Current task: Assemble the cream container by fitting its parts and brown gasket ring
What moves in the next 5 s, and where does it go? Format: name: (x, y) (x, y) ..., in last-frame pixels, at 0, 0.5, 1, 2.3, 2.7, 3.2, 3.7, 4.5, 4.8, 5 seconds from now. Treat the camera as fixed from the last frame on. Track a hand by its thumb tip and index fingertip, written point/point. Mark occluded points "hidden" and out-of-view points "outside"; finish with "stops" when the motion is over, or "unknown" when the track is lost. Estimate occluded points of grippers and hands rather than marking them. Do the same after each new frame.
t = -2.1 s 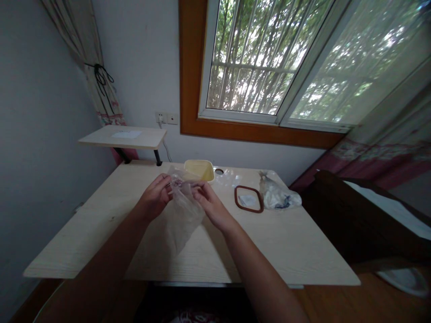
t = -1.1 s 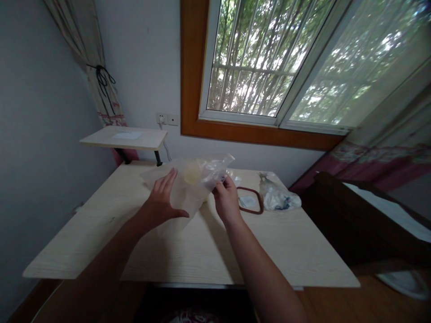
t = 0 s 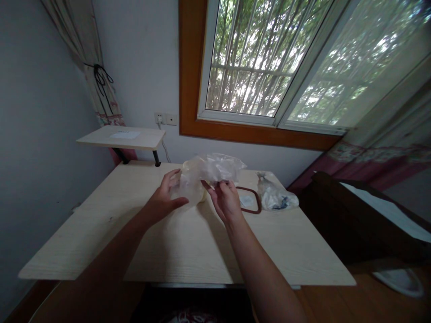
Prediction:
clear plastic bag: (205, 173) (219, 162) (217, 157) (201, 166) (201, 162) (191, 168) (194, 168) (197, 168) (195, 172) (195, 173)
left hand: (187, 197)/(180, 172) (183, 167)/(186, 166) (193, 172)/(194, 157) (185, 162)/(186, 163) (182, 162)/(183, 164) (179, 160)/(177, 151) (191, 168)/(184, 158) (177, 169)/(172, 164) (176, 177)/(173, 172) (177, 184)/(174, 178)
right hand: (219, 179)/(221, 176) (233, 172)/(236, 166) (230, 167)/(229, 166) (215, 168)/(215, 157) (226, 169)/(226, 160) (195, 181)/(190, 166) (194, 186)/(190, 172) (218, 182)/(212, 180) (217, 188)/(213, 189) (218, 186)/(214, 189)

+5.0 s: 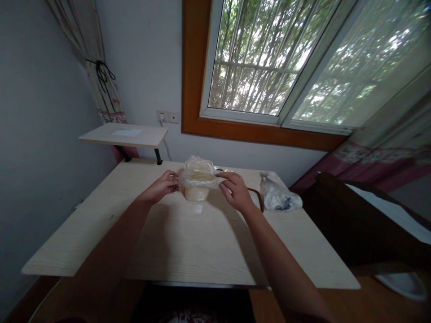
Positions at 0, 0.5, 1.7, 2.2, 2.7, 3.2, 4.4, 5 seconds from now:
clear plastic bag: (198, 172) (198, 174) (199, 176) (200, 176) (202, 179) stops
cream plastic container: (197, 183) (198, 183) (200, 186) (200, 187) (203, 191) stops
left hand: (179, 183)/(176, 177) (178, 189)/(179, 184) (182, 177)/(185, 166) (184, 176)/(180, 174) (184, 172)/(182, 175) (185, 175)/(182, 173) (187, 173)/(191, 168) (187, 171)/(192, 168)
right hand: (221, 186)/(217, 188) (218, 187)/(217, 190) (219, 181)/(215, 174) (219, 176)/(217, 174) (221, 174)/(221, 176) stops

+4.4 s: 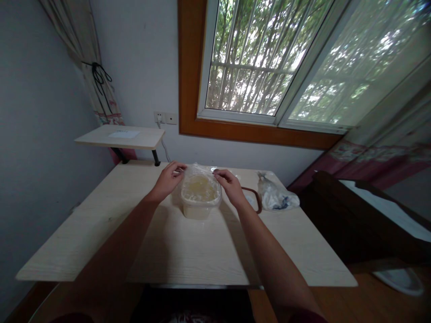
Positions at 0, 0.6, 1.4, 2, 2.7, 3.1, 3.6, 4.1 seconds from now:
clear plastic bag: (199, 184) (199, 183) (199, 182) (201, 184) (201, 184) (202, 184) (196, 176) (197, 171)
cream plastic container: (199, 196) (199, 196) (199, 197) (200, 196) (199, 197) (200, 197) (194, 190) (195, 185)
left hand: (184, 175)/(187, 169) (184, 173)/(189, 170) (184, 170)/(182, 174) (183, 177)/(180, 176) (186, 186)/(189, 173) (179, 189)/(186, 177) (179, 181)/(185, 174) (178, 178)/(183, 171)
right hand: (217, 175)/(215, 176) (217, 175)/(217, 177) (215, 180)/(216, 181) (218, 182)/(218, 179) (221, 193)/(216, 189) (223, 198)/(218, 191) (215, 190)/(209, 182) (215, 184)/(209, 173)

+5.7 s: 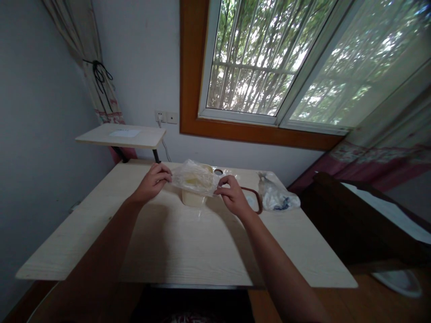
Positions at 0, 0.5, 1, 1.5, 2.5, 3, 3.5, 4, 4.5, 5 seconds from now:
clear plastic bag: (195, 177) (198, 175) (198, 173) (199, 173) (197, 178) (199, 181) stops
cream plastic container: (196, 186) (196, 186) (197, 185) (197, 184) (197, 190) (199, 193) stops
left hand: (167, 177)/(172, 183) (171, 177)/(181, 171) (181, 168)/(186, 167) (182, 166)/(185, 165) (184, 167)/(185, 168) (187, 169)/(185, 173) (187, 177)/(186, 177) (182, 183)/(182, 179) (189, 176)/(193, 178) (193, 188)/(191, 193)
right hand: (224, 192)/(213, 195) (222, 187)/(215, 186) (217, 178)/(215, 176) (214, 172)/(214, 167) (213, 175)/(214, 174) (216, 173)/(217, 176) (214, 181)/(215, 184) (215, 188)/(215, 188) (219, 179)/(214, 178) (212, 187)/(207, 192)

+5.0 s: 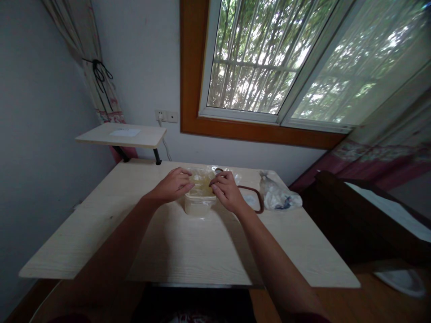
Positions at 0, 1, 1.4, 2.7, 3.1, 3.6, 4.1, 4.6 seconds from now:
clear plastic bag: (201, 183) (198, 177) (196, 176) (204, 179) (203, 180) (202, 181) (198, 183) (196, 183)
cream plastic container: (201, 194) (198, 180) (196, 179) (203, 184) (202, 184) (202, 185) (199, 185) (197, 185)
left hand: (195, 188)/(192, 192) (186, 173)/(182, 178) (186, 178)/(181, 180) (188, 186)/(186, 184) (188, 185)/(185, 181) (188, 184)/(185, 182) (184, 183)/(181, 181) (183, 182)/(180, 174)
right hand: (213, 187)/(208, 192) (207, 195)/(204, 191) (209, 196)/(202, 190) (190, 189)/(189, 185) unknown

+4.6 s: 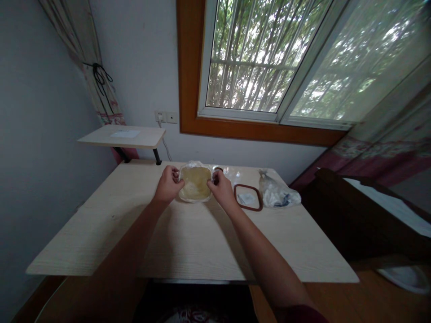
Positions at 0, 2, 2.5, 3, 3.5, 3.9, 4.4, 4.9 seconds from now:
clear plastic bag: (195, 181) (190, 183) (187, 181) (186, 182) (189, 188) (190, 189) stops
cream plastic container: (195, 183) (189, 187) (187, 188) (186, 189) (188, 189) (191, 191) stops
left hand: (181, 181)/(179, 173) (185, 195)/(185, 201) (196, 194)/(194, 192) (195, 197)/(194, 197) (187, 173)/(183, 162) (178, 175)/(179, 175) (177, 177)/(182, 178) (183, 178)/(184, 175)
right hand: (210, 181)/(212, 180) (202, 182)/(206, 181) (200, 184)/(204, 183) (199, 184)/(204, 183) (202, 182)/(206, 182) (198, 178)/(200, 167) (208, 178)/(203, 173) (207, 180)/(203, 173)

